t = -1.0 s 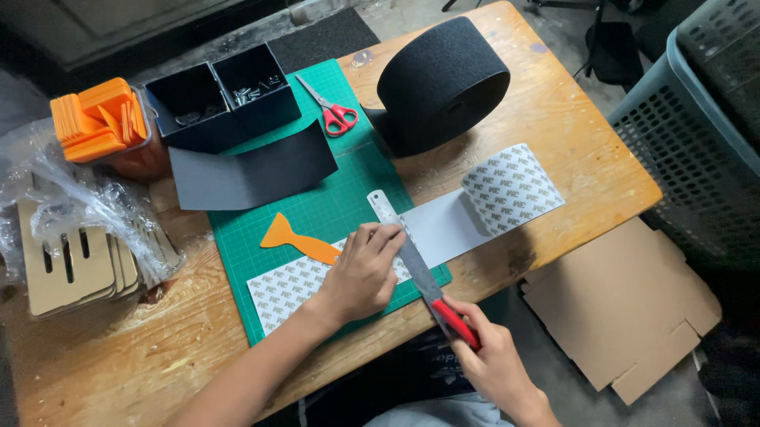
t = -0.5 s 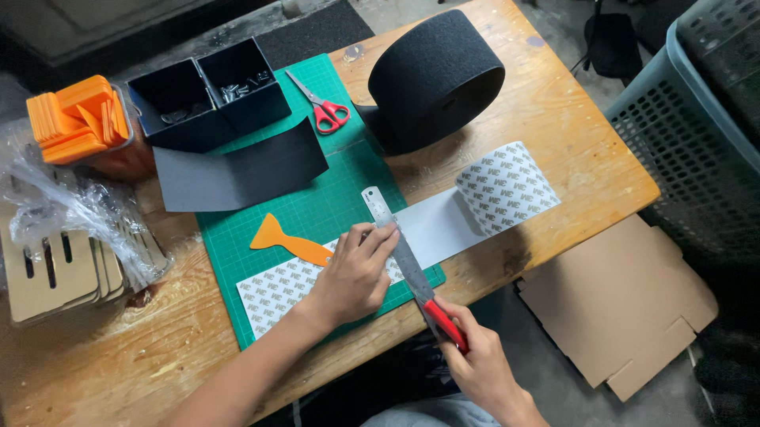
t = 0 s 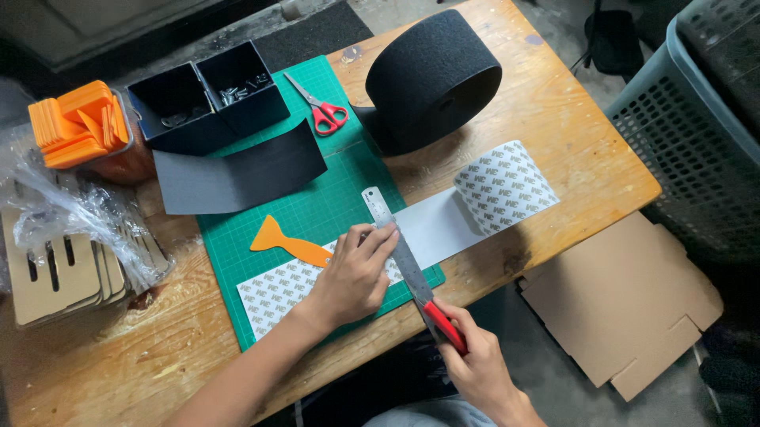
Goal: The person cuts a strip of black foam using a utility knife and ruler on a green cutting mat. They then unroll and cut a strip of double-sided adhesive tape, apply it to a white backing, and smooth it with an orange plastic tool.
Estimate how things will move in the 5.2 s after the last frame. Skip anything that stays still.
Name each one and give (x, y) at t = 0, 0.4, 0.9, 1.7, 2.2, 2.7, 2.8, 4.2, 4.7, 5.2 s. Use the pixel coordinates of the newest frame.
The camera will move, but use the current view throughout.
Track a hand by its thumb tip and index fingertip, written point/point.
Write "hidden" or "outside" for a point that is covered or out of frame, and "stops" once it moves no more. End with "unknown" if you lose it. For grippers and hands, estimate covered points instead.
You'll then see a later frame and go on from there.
red utility knife: (443, 324) (444, 323) (443, 326) (441, 325) (440, 327) (441, 327) (441, 327) (441, 326) (459, 277) (443, 310)
right hand: (442, 338)/(436, 301) (447, 342)/(436, 301) (446, 342)/(439, 301) (444, 342)/(438, 304) (444, 343)/(438, 304) (445, 345)/(438, 305) (443, 343)/(438, 304) (444, 341)/(447, 307) (445, 285)/(451, 275) (434, 322)/(445, 319)

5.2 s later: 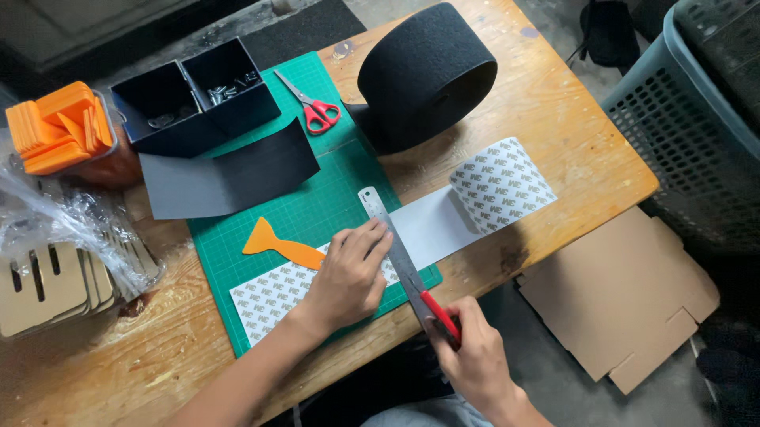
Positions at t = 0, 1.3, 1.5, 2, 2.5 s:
red utility knife: (438, 313) (438, 315) (448, 283) (401, 240) (402, 241)
right hand: (429, 326)/(441, 321) (438, 317)/(445, 311) (430, 291)/(443, 258) (408, 266)/(404, 226) (405, 269)/(408, 227)

